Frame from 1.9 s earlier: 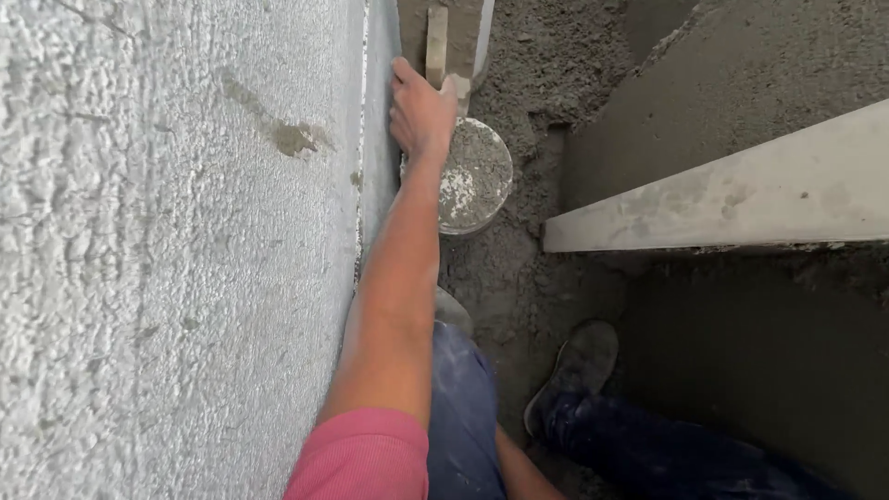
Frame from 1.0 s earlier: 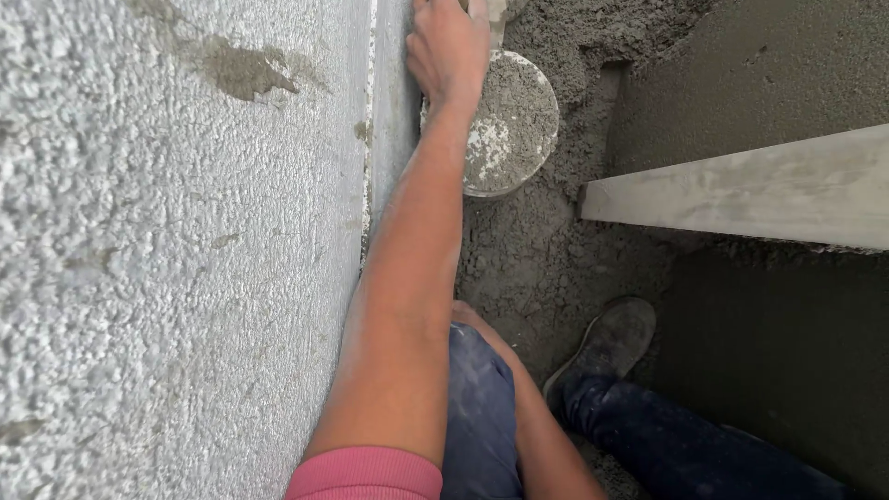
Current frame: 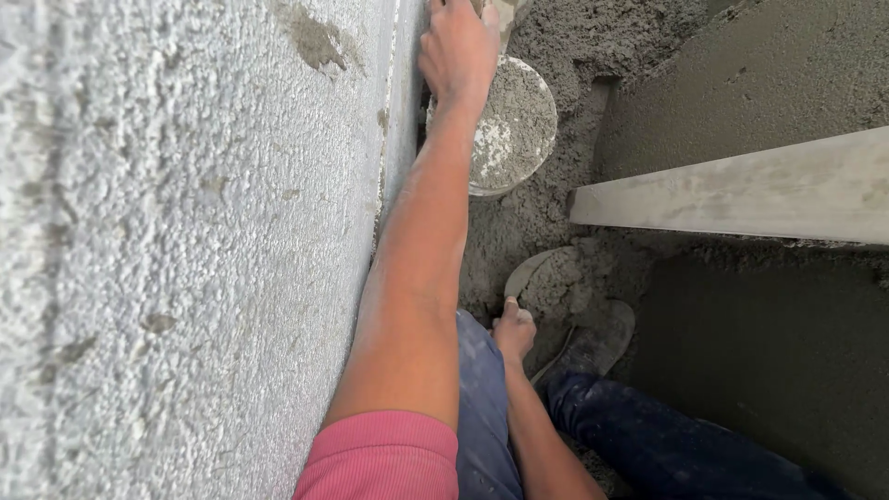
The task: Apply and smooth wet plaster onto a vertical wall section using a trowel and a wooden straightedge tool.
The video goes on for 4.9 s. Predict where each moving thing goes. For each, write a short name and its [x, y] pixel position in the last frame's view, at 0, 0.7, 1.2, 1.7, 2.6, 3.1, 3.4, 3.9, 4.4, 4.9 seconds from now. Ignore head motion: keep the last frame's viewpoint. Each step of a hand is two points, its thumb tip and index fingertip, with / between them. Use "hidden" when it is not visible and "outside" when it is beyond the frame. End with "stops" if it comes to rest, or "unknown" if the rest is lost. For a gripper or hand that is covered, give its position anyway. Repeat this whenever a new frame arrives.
pointed steel trowel with wooden handle: [539, 287] [539, 287] [539, 287] hidden hidden [489, 262] [484, 261] hidden hidden hidden
left hand: [486, 11]/outside [499, 4]/[479, 19] outside/[479, 14] outside/[475, 9] [485, 7]/outside [487, 13]/[443, 3] [513, 112]/[499, 118] [446, 238]/[445, 232] [462, 217]/[476, 213] [450, 209]/[444, 207]
right hand: [502, 293]/[494, 315] [442, 287]/[434, 295] [512, 293]/[506, 318] [433, 275]/[432, 277] [459, 288]/[450, 302] [466, 285]/[462, 303] [464, 275]/[466, 301] [463, 287]/[465, 305] [464, 303]/[467, 317] [466, 314]/[471, 327]

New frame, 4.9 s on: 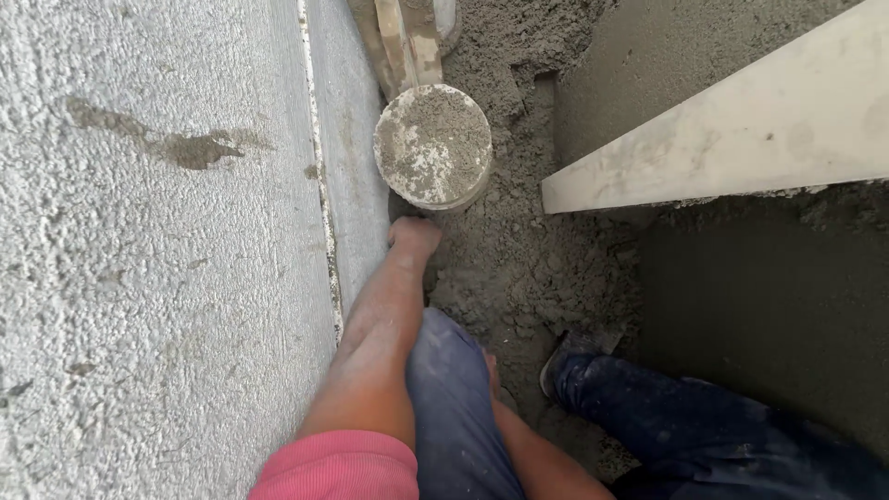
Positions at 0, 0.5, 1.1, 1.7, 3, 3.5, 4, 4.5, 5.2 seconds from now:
pointed steel trowel with wooden handle: hidden hidden [482, 300] [487, 257] [556, 318] [537, 300] [544, 293] [532, 286] [489, 279]
left hand: [431, 239]/[426, 238] [408, 237]/[405, 231] [390, 222]/[387, 224] [416, 170]/[402, 159] [817, 153]/outside [831, 141]/[859, 134] [786, 6]/[734, 37] [740, 31]/[662, 36] [664, 83]/[623, 112]
right hand: [464, 339]/[473, 350] [461, 316]/[462, 333] [465, 317]/[462, 340] [472, 299]/[467, 326] [535, 325]/[532, 309] [524, 315]/[516, 323] [528, 312]/[518, 322] [522, 303]/[499, 319] [491, 277]/[471, 283]

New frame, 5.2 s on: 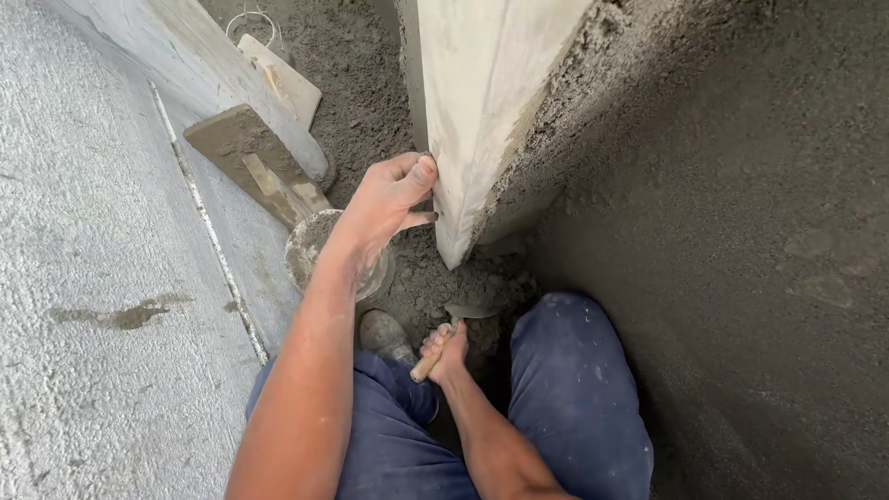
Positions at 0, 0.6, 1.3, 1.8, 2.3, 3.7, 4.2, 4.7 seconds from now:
pointed steel trowel with wooden handle: [461, 317] [462, 288] [450, 280] [458, 292] [461, 249] [439, 299] [457, 340] [462, 325]
left hand: [427, 155]/[446, 163] [409, 160]/[428, 171] [418, 155]/[437, 175] [409, 148]/[429, 166] [414, 147]/[433, 165] [391, 153]/[417, 159] [403, 162]/[430, 170] [402, 166]/[425, 172]
right hand: [463, 313]/[446, 329] [466, 296]/[450, 313] [450, 285]/[439, 316] [458, 308]/[444, 336] [463, 260]/[448, 293] [431, 321]/[423, 350] [451, 360]/[446, 372] [451, 342]/[457, 353]

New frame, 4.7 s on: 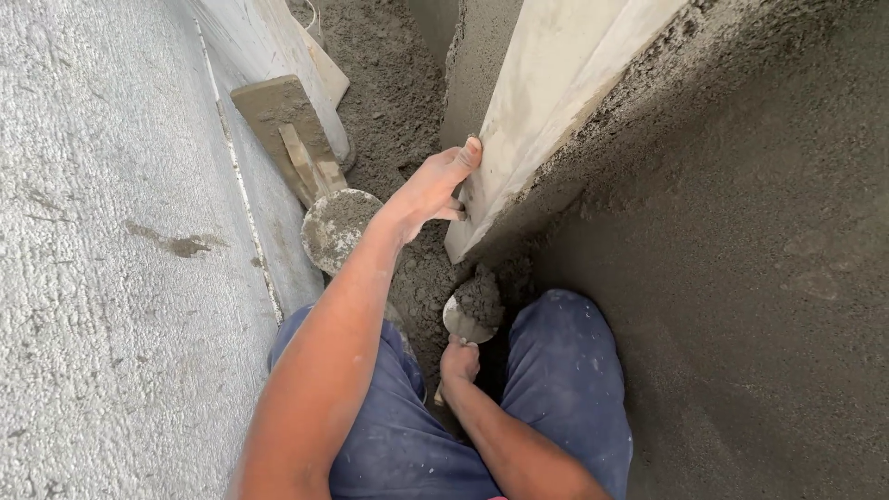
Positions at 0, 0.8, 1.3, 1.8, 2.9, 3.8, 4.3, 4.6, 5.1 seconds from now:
pointed steel trowel with wooden handle: [468, 321] [516, 320] [488, 308] outside [475, 287] [465, 289] [476, 263] [483, 250] [476, 244]
left hand: [468, 144]/[471, 159] [460, 118]/[462, 129] [479, 102]/[468, 109] [468, 103]/[461, 110] [476, 123]/[478, 138] [459, 140]/[462, 145] [458, 132]/[465, 140] [458, 129]/[465, 133] [476, 126]/[476, 134]
right hand: [455, 336]/[459, 348] [501, 383]/[497, 361] [500, 350]/[486, 346] [637, 475]/[634, 425] [456, 323]/[452, 327] [439, 305]/[439, 313] [448, 294]/[457, 295] [448, 290]/[458, 291] [438, 300]/[454, 295]

